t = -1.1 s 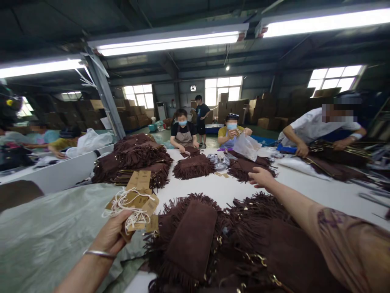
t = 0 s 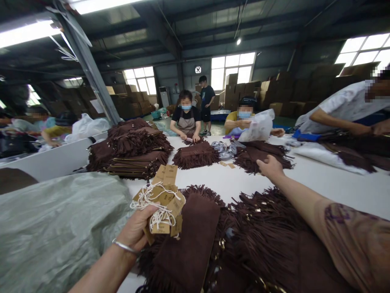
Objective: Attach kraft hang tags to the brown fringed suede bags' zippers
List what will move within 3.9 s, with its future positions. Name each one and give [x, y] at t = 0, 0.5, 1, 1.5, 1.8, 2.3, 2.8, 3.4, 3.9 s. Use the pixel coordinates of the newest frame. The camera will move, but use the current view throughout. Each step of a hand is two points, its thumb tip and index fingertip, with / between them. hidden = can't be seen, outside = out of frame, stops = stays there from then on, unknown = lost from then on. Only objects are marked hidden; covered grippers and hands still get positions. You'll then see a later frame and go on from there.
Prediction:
bunch of kraft hang tags with white strings: [161, 202] [163, 204] [168, 193] [192, 160] [201, 146] [215, 138] [218, 165] [221, 196] [221, 195]
translucent white plastic bag: [258, 128] [258, 128] [229, 188] [232, 188] [231, 188] [228, 189] [230, 191] [228, 189] [228, 187]
left hand: [163, 206]/[164, 195] [167, 207]/[168, 196] [169, 196]/[171, 188] [195, 166]/[196, 159] [207, 150]/[207, 143] [225, 140]/[224, 138] unknown
right hand: [257, 161]/[267, 156] [261, 155]/[266, 155] [233, 175]/[232, 172] [238, 176]/[241, 174] [237, 171]/[236, 170] [232, 183]/[227, 181] [234, 181]/[232, 181] [240, 176]/[237, 176] [241, 175]/[238, 175]

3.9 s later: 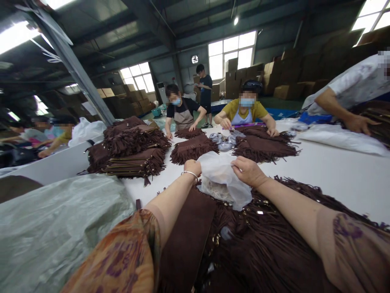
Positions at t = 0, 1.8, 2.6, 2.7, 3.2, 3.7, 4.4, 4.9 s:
bunch of kraft hang tags with white strings: [218, 189] outside outside stops
translucent white plastic bag: [223, 180] outside outside stops
brown fringed suede bag: [344, 271] [344, 271] [344, 271] [344, 271] [344, 271] [348, 286] [312, 273] [250, 218]
right hand: [233, 167]/[231, 168] [203, 180]/[201, 171] unknown

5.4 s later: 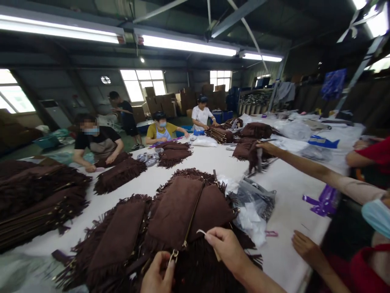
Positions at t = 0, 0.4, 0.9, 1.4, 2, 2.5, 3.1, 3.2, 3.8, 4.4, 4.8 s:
single kraft hang tag with string loop: [218, 253] [214, 264] [210, 279] outside outside outside hidden hidden hidden hidden hidden
brown fringed suede bag: [175, 207] [174, 210] [178, 212] [192, 203] [193, 206] [181, 220] [133, 253] [120, 258] outside outside outside
right hand: [206, 235]/[205, 243] [194, 264]/[194, 273] [194, 270]/[193, 277] [194, 265]/[194, 273] [199, 249]/[197, 252] [166, 259]/[166, 265] outside outside [102, 270]/[109, 260] [120, 258]/[124, 256] [86, 227]/[92, 233]

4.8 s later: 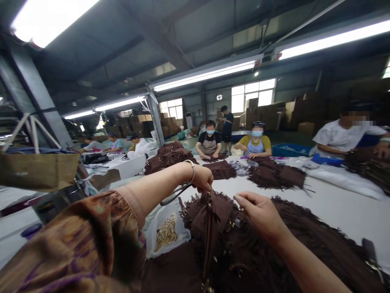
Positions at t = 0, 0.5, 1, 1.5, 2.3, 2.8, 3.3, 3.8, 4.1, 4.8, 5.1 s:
brown fringed suede bag: [213, 228] [212, 222] [214, 230] [180, 267] [168, 271] [168, 270] [168, 270] [169, 271] [169, 272] [174, 270] [174, 269]
left hand: [207, 195]/[208, 193] [214, 187]/[211, 188] [198, 207]/[193, 214] [166, 259]/[169, 254] [167, 248]/[162, 253] [164, 248]/[161, 250] [166, 246]/[163, 250] [168, 248]/[164, 252] [170, 252]/[169, 247] [178, 248]/[181, 241] [175, 245]/[177, 252]
right hand: [236, 197]/[234, 203] [234, 203]/[234, 210] [236, 236]/[234, 237] [201, 243]/[202, 246] [179, 249]/[176, 251] [173, 255]/[169, 253] [175, 249]/[172, 248] [174, 252]/[171, 253] [176, 249]/[175, 254] [181, 240]/[181, 249] [181, 245]/[180, 249]

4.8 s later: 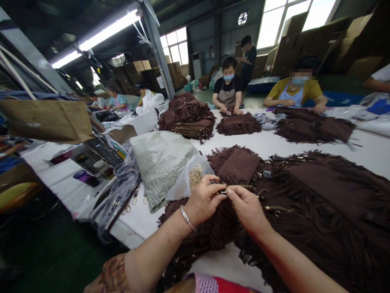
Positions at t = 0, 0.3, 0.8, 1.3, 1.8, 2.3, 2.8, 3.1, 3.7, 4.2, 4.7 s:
single kraft hang tag with string loop: hidden hidden hidden hidden hidden hidden hidden hidden [230, 231] [220, 232] [235, 242]
brown fringed suede bag: [224, 213] [224, 212] [222, 213] [224, 214] [225, 215] [228, 217] [225, 216] [225, 216] [214, 209] [221, 206] [234, 215]
left hand: [224, 195]/[227, 189] [222, 193]/[225, 199] [221, 197]/[222, 188] [222, 198]/[220, 190] [225, 197]/[224, 192] [228, 200]/[227, 192] [225, 196]/[229, 196] [226, 197]/[228, 204] [206, 180]/[205, 187] [211, 211]/[215, 219] [224, 226]/[224, 235]
right hand: [228, 189]/[225, 196] [227, 193]/[224, 196] [229, 194]/[226, 196] [229, 197]/[226, 201] [230, 197]/[229, 204] [236, 201]/[237, 210] [232, 200]/[229, 205] [231, 201]/[228, 205] [224, 211]/[222, 200] [216, 222]/[213, 223] [221, 222]/[220, 228]

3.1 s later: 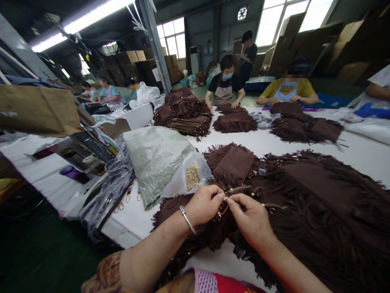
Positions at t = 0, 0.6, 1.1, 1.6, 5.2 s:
single kraft hang tag with string loop: hidden [233, 233] [220, 231] [226, 234] [385, 172]
brown fringed suede bag: [224, 216] [216, 209] [220, 205] [228, 210] [387, 171]
left hand: [224, 195]/[226, 203] [204, 178]/[203, 185] [209, 210]/[212, 218] [222, 225]/[222, 234] unknown
right hand: [229, 200]/[226, 203] [222, 210]/[220, 199] [214, 221]/[211, 221] [219, 221]/[219, 227] [253, 259]/[246, 248]

